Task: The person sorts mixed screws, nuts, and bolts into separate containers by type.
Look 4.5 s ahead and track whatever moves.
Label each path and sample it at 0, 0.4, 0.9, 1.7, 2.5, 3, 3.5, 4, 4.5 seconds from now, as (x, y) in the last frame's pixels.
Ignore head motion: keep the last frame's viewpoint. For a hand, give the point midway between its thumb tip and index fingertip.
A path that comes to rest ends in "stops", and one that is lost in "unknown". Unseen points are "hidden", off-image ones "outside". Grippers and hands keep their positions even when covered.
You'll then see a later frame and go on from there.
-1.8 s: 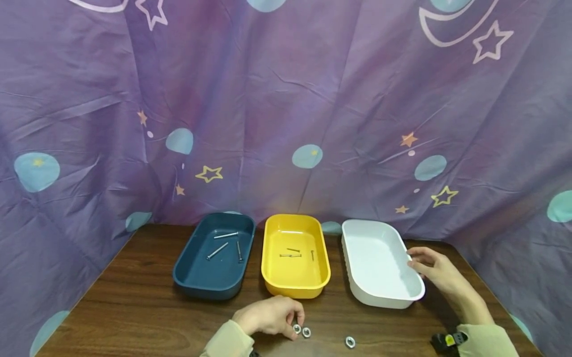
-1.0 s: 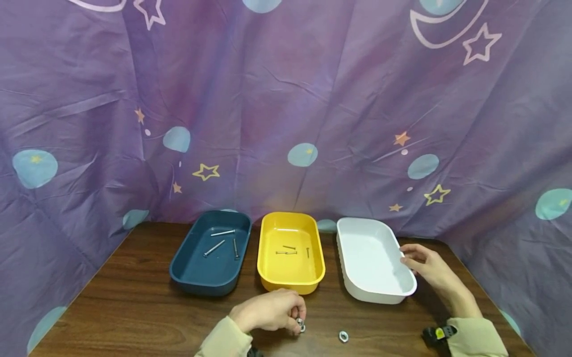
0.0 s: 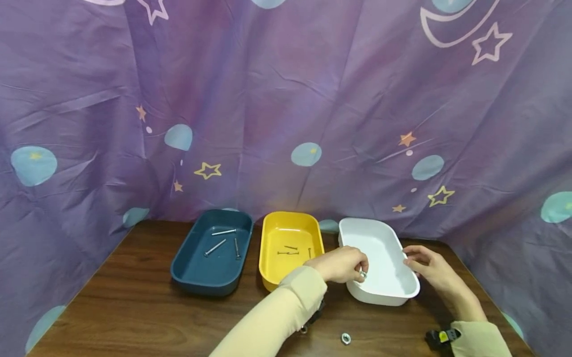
silver hex nut: (363, 274) (372, 265) (378, 262) hidden (380, 272) stops
left hand: (369, 274) (377, 265) (382, 262) (389, 266) (370, 310) (338, 321) (318, 331) (309, 330) (308, 335)

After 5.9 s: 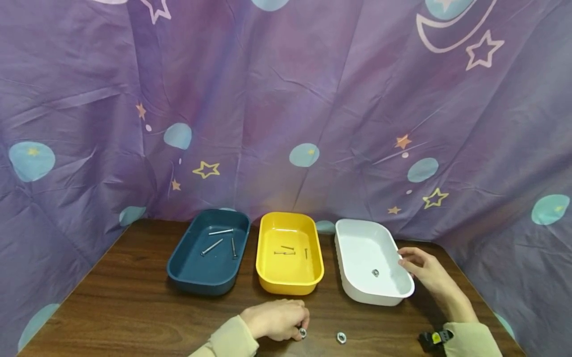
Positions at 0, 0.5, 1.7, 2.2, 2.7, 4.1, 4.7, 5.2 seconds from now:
silver hex nut: (303, 332) (311, 330) (361, 285) (368, 262) (365, 245) (343, 248) stops
left hand: (308, 332) (317, 331) (365, 286) (373, 263) (372, 244) (372, 307) (355, 332) (351, 336)

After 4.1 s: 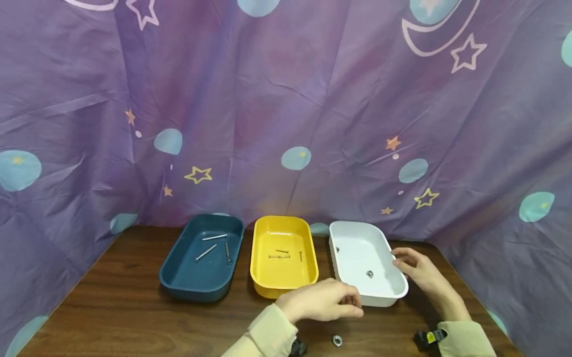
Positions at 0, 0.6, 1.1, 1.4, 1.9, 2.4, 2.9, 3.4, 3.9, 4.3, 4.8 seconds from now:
silver hex nut: (337, 340) (337, 340) (338, 340) (338, 340) (337, 340) (337, 341) (338, 337) (345, 327) (356, 304) (357, 280) (355, 257)
left hand: (367, 308) (351, 334) (346, 338) (345, 339) (342, 339) (343, 340) (343, 337) (349, 327) (360, 303) (361, 281) (360, 257)

